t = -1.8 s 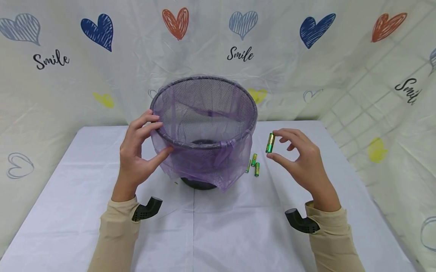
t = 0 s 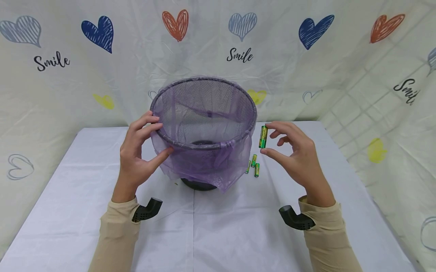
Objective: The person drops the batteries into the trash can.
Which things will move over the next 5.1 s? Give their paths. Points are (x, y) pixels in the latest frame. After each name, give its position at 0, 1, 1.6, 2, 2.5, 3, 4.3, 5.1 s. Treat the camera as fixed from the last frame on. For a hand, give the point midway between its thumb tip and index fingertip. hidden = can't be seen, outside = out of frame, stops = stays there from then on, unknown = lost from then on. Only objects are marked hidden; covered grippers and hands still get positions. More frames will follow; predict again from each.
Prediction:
green and gold battery: (263, 137) (257, 128) (252, 123) (248, 122) (245, 123) hidden hidden hidden
right hand: (271, 139) (264, 130) (259, 126) (255, 125) (253, 125) (261, 125) (272, 137) (273, 145)

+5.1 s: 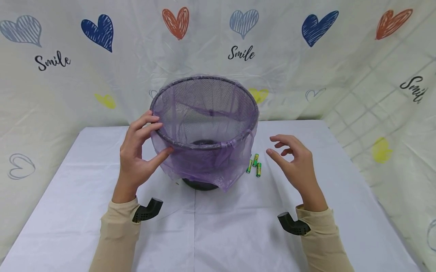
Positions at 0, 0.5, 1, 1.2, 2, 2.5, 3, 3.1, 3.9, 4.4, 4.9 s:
right hand: (275, 145) (275, 147) (273, 149) (272, 150) (271, 156) (270, 159) (269, 165) (268, 165) (265, 170) stops

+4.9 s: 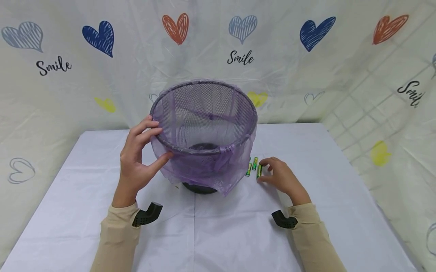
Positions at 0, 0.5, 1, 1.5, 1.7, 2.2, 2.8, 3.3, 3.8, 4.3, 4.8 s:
green and gold battery: (260, 172) (261, 164) (260, 161) (260, 158) (260, 157) (259, 157) (260, 155) (261, 154) (262, 153) (262, 150) (261, 146)
right hand: (265, 172) (267, 164) (267, 162) (267, 160) (266, 160) (267, 159) (267, 157) (268, 156) (269, 155) (269, 153) (268, 149)

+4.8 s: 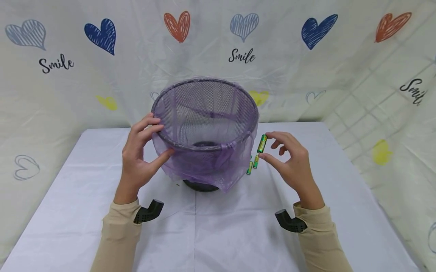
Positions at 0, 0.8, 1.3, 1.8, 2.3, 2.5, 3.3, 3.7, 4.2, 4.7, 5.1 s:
green and gold battery: (262, 144) (265, 138) (265, 134) (263, 129) (259, 126) (257, 124) (253, 116) (249, 116) hidden hidden hidden
right hand: (269, 147) (272, 140) (273, 136) (271, 132) (267, 127) (265, 126) (260, 119) (256, 119) (257, 121) (264, 122) (269, 125)

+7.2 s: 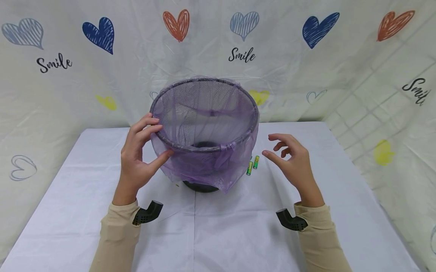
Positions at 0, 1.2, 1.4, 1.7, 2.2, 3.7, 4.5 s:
right hand: (273, 145) (267, 151) (266, 152) (264, 154) (264, 158) (262, 162) (262, 162)

